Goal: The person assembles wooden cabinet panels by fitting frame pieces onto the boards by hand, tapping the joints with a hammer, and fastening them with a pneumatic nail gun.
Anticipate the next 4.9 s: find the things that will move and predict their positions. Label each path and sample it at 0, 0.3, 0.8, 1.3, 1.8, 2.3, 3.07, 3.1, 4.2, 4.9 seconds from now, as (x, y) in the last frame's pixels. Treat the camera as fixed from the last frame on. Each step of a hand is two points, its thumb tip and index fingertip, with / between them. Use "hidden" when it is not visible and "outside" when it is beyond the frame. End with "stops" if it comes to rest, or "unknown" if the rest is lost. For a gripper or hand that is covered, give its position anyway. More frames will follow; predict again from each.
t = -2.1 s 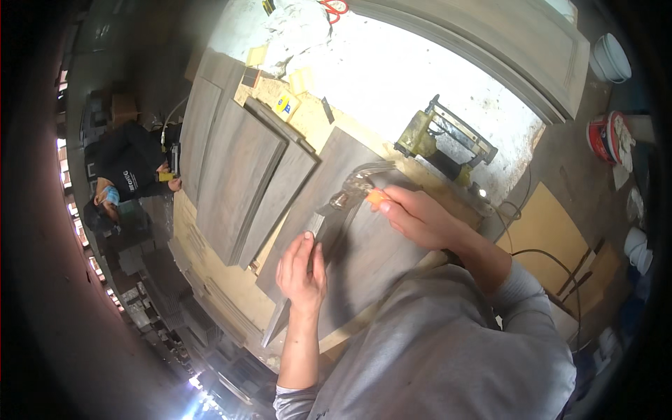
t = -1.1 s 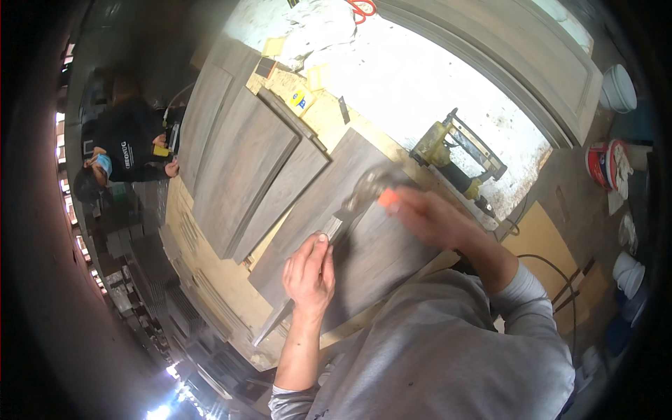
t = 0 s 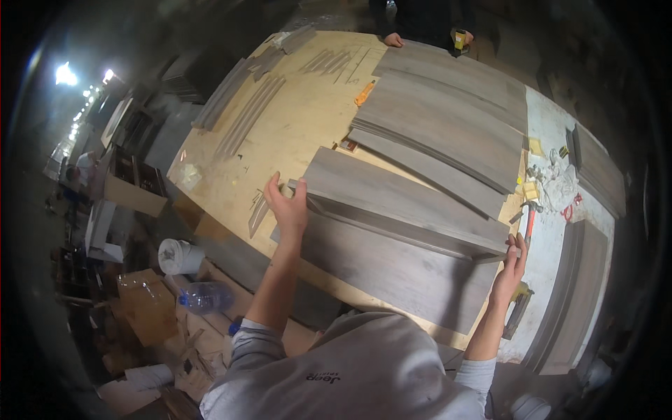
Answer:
framed gray wooden cabinet door: (404, 225) (401, 226) (397, 226) (510, 236) (562, 236) (545, 263) (538, 285) (539, 286) (521, 290) (473, 267)
left hand: (303, 180)/(289, 176) (298, 182)/(299, 191) (295, 187)/(291, 181) (497, 158)/(510, 117) (568, 227)/(590, 208) (564, 226)/(588, 219) (562, 251)/(584, 251) (561, 252)/(584, 252) (525, 246)/(554, 241) (417, 179)/(415, 162)
right hand: (513, 245)/(516, 234) (521, 255)/(522, 255) (515, 263)/(515, 263) (492, 248)/(499, 243) (530, 244)/(530, 243) (635, 281)/(638, 252) unknown

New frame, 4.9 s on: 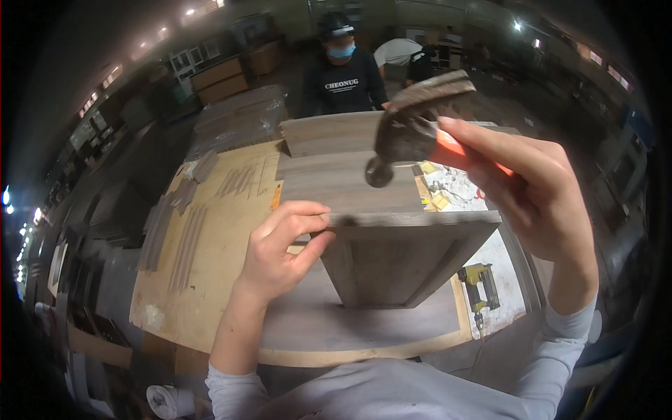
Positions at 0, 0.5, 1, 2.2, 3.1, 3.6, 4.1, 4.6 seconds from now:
claw hammer with orange handle: (462, 155) (437, 204) (490, 169) (456, 224) stops
framed gray wooden cabinet door: (388, 262) (385, 264) (387, 260) (380, 235) (353, 304) (346, 306) (359, 318) (502, 302)
left hand: (330, 236)/(323, 226) (329, 238)/(324, 229) (326, 238)/(324, 223) (342, 279)/(343, 285) (311, 301)/(300, 291) (253, 297)/(255, 302) (274, 305)/(275, 301) (425, 256)/(448, 263)
right hand: (474, 172)/(449, 128) (466, 216)/(437, 179) (503, 191)/(491, 147) (431, 279)/(414, 276) (463, 278)/(462, 275) (472, 277)/(469, 272) (450, 317)/(449, 313) (531, 368)/(527, 361)

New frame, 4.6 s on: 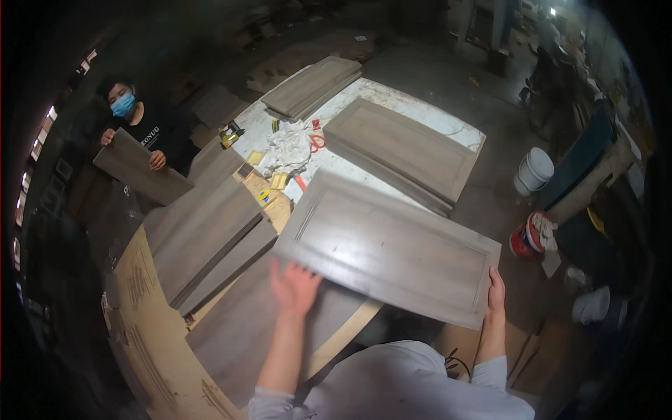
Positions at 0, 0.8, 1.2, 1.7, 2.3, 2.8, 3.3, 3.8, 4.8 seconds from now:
framed gray wooden cabinet door: (386, 247) (406, 144) (404, 143) (401, 139) (391, 146) stops
flat gray wooden panel: (205, 231) (205, 231) (205, 231) (205, 231) (209, 248) (257, 320) (267, 327) (263, 328) (212, 350)
left hand: (272, 260)/(305, 246) (393, 238)/(404, 234) (341, 328)/(352, 319) (303, 317)/(300, 311) (212, 277)/(207, 268) (270, 354)/(268, 339) (261, 382)/(243, 380) (231, 397)/(210, 395) (197, 388)/(186, 381)
right hand: (491, 266)/(481, 261) (478, 150)/(471, 151) (472, 150)/(489, 150) (462, 171)/(478, 164) (375, 320)/(378, 301) (313, 292)/(315, 295) (354, 283)/(355, 268) (308, 329)/(306, 312) (165, 319)/(165, 305)

